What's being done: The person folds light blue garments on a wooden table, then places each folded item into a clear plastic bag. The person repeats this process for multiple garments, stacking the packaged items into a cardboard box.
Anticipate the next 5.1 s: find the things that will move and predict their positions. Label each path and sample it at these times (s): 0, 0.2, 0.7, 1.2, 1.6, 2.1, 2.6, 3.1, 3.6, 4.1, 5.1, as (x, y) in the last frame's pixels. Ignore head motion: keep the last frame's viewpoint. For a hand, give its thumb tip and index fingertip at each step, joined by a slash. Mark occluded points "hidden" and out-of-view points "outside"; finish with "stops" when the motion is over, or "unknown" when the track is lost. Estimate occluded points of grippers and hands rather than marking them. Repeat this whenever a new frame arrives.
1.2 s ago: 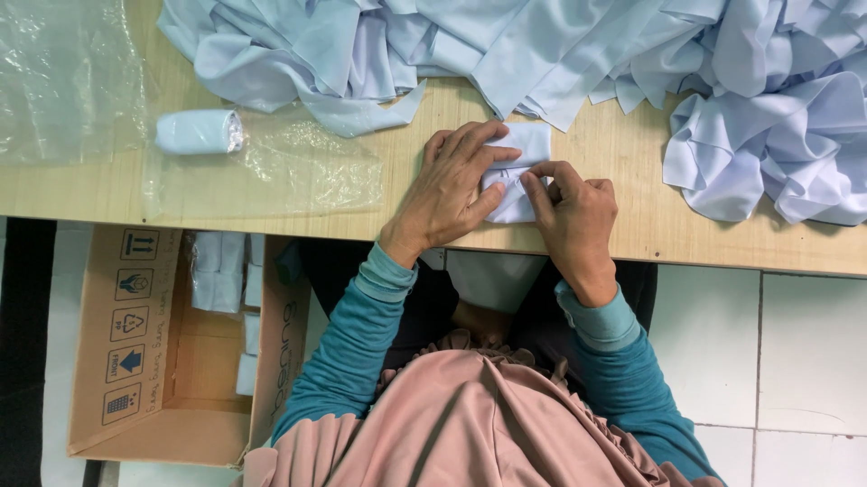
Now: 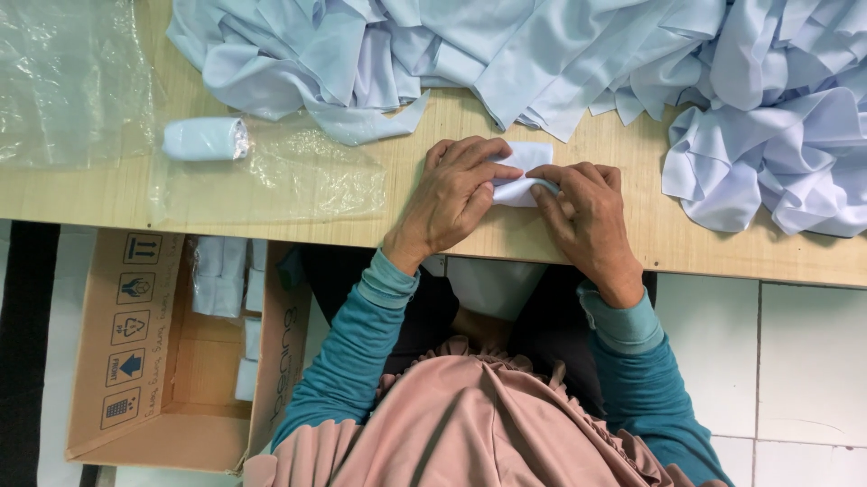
folded light blue garment: (520, 176) (521, 176) (517, 164) (513, 179) (509, 193) (499, 196) (431, 177) (387, 173) (350, 173) (294, 180) (297, 220)
clear plastic bag: (268, 172) (268, 172) (268, 172) (268, 172) (268, 172) (268, 172) (268, 172) (257, 174) (254, 177) (243, 186) (308, 192)
rolled light blue garment: (205, 139) (205, 139) (205, 139) (205, 139) (205, 139) (205, 139) (205, 139) (205, 139) (205, 139) (210, 157) (254, 171)
left hand: (496, 184)/(517, 177) (518, 194)/(516, 176) (506, 179)/(500, 125) (500, 186)/(510, 153) (506, 191)/(508, 170) (499, 187)/(496, 169) (355, 189)/(327, 183) (327, 186)/(320, 189) (316, 190)/(311, 193) (319, 195)/(315, 198) (265, 217)/(245, 183)
right hand: (538, 188)/(533, 175) (535, 179)/(532, 168) (532, 147)/(536, 122) (516, 190)/(525, 151) (514, 197)/(523, 171) (502, 200)/(505, 172) (440, 176)/(442, 151) (398, 166)/(405, 147) (355, 170)/(365, 147) (339, 168)/(344, 169) (316, 204)/(322, 192)

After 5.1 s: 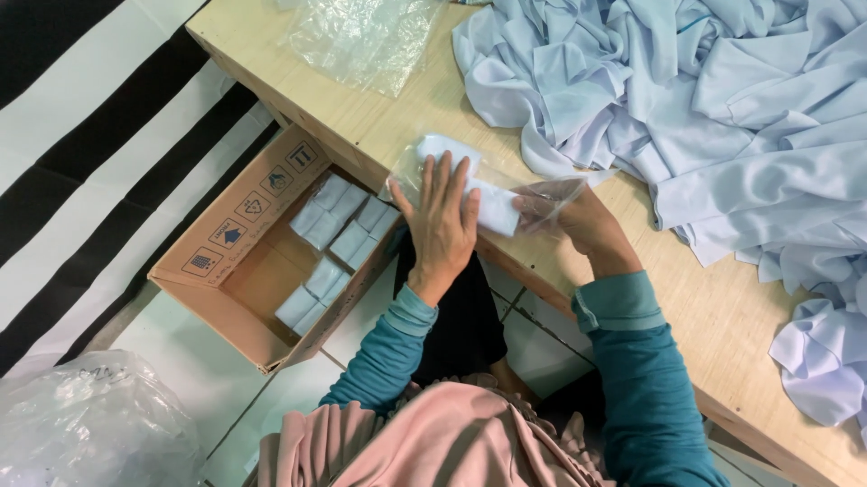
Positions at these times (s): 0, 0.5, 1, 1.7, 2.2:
folded light blue garment: (488, 207) (542, 225) (531, 226) (527, 222) (503, 205)
clear plastic bag: (481, 193) (538, 213) (530, 214) (532, 212) (522, 210)
rolled light blue garment: (448, 156) (506, 170) (499, 170) (504, 166) (511, 168)
left hand: (479, 191)/(470, 160) (542, 219)/(530, 175) (547, 221)/(544, 180) (534, 201)/(526, 169) (548, 217)/(550, 180)
right hand: (514, 204)/(510, 199) (563, 233)/(560, 226) (544, 242)/(546, 220) (537, 234)/(539, 220) (533, 252)/(520, 235)

